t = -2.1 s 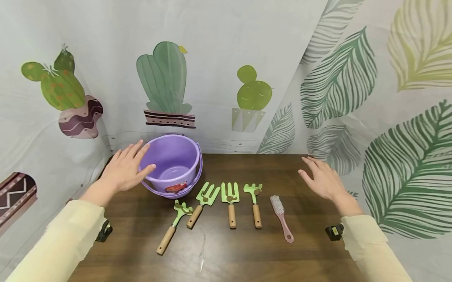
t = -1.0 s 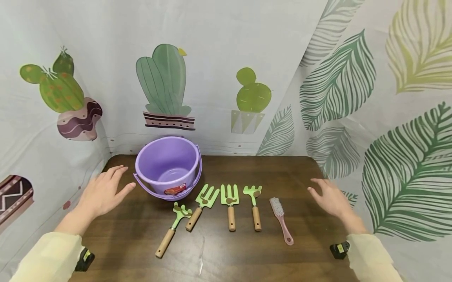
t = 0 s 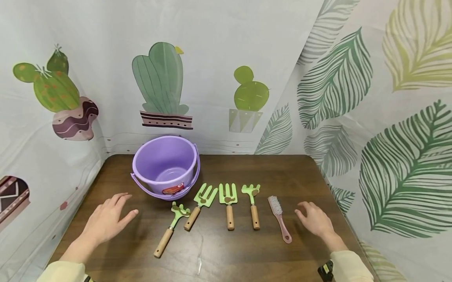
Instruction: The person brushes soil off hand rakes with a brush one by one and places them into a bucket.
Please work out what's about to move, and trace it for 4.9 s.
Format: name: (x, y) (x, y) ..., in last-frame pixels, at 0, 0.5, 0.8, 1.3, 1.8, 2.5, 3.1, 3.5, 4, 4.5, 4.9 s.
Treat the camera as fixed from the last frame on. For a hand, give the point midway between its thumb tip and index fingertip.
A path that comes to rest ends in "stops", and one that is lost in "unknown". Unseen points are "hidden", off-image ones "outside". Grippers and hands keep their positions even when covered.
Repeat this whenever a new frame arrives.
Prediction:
left hand: (135, 203) (144, 214) (150, 216) (161, 219) (172, 223) (177, 227) (179, 230) (179, 231) (176, 233) (172, 235) (170, 238)
right hand: (300, 209) (292, 219) (288, 222) (285, 225) (286, 226) (287, 225) (284, 222) stops

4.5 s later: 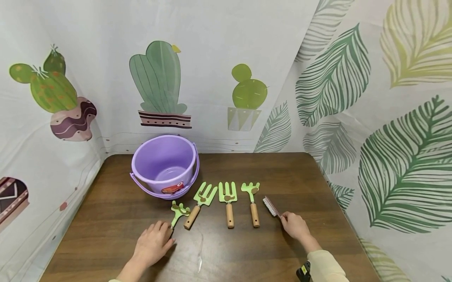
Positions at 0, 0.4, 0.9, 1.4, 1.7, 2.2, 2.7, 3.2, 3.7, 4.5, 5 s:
green hand rake with wooden handle: (173, 224) (172, 225) (172, 224) (172, 224) (172, 224) (171, 223) (171, 222) (172, 221) (177, 215) (186, 209) (195, 213)
pink scrub brush: (278, 213) (279, 214) (279, 214) (278, 213) (277, 211) (279, 210) (278, 208) (278, 208) (279, 207) (274, 202) (263, 200)
left hand: (172, 234) (170, 237) (170, 237) (169, 238) (167, 238) (165, 237) (164, 237) (164, 232) (170, 225) (177, 218) (188, 221)
right hand: (284, 219) (284, 220) (285, 223) (284, 221) (283, 220) (283, 218) (284, 217) (284, 216) (285, 215) (279, 209) (268, 205)

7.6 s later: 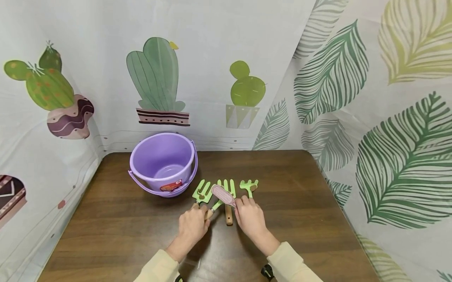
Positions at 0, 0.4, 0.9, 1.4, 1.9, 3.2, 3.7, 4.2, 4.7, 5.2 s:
green hand rake with wooden handle: (213, 208) (213, 208) (208, 204) (212, 209) (212, 208) (209, 205) (208, 203) (212, 208) (210, 203) (206, 202)
pink scrub brush: (230, 201) (230, 203) (234, 207) (229, 202) (229, 201) (232, 205) (237, 209) (229, 201) (229, 199) (233, 205)
left hand: (208, 218) (206, 217) (202, 215) (206, 218) (206, 217) (205, 214) (203, 213) (206, 216) (205, 212) (201, 211)
right hand: (238, 206) (238, 209) (243, 213) (237, 206) (237, 206) (241, 211) (245, 214) (236, 206) (236, 204) (241, 211)

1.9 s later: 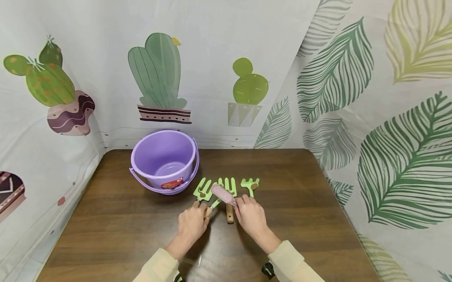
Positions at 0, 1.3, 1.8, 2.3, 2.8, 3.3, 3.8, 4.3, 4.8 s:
pink scrub brush: (230, 200) (234, 204) (238, 207) (230, 200) (230, 198) (234, 204) (230, 199) (228, 198) (233, 204)
right hand: (238, 205) (242, 209) (247, 213) (237, 204) (238, 203) (243, 209) (237, 204) (237, 202) (242, 209)

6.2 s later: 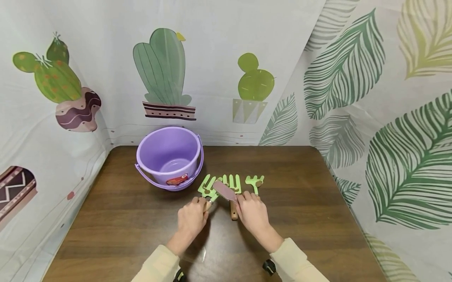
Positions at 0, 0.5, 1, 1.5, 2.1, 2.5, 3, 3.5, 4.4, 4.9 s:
green hand rake with wooden handle: (211, 201) (208, 199) (205, 198) (206, 201) (206, 200) (202, 199) (203, 200) (206, 202) (202, 199) (205, 203)
pink scrub brush: (231, 196) (235, 201) (240, 206) (234, 202) (231, 201) (234, 207) (235, 207) (230, 204) (234, 209) (230, 204)
left hand: (206, 209) (204, 208) (200, 207) (202, 209) (202, 208) (197, 210) (198, 211) stops
right hand: (239, 201) (244, 206) (249, 212) (244, 207) (238, 207) (243, 213) (243, 213) (239, 210) (244, 214) (239, 209)

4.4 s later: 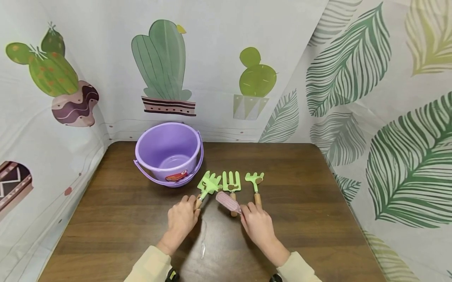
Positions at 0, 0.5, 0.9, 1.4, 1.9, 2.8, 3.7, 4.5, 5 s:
pink scrub brush: (234, 206) (230, 201) (236, 206) (242, 207) (245, 204) (248, 203) stops
right hand: (244, 212) (239, 207) (245, 212) (250, 214) (253, 210) stops

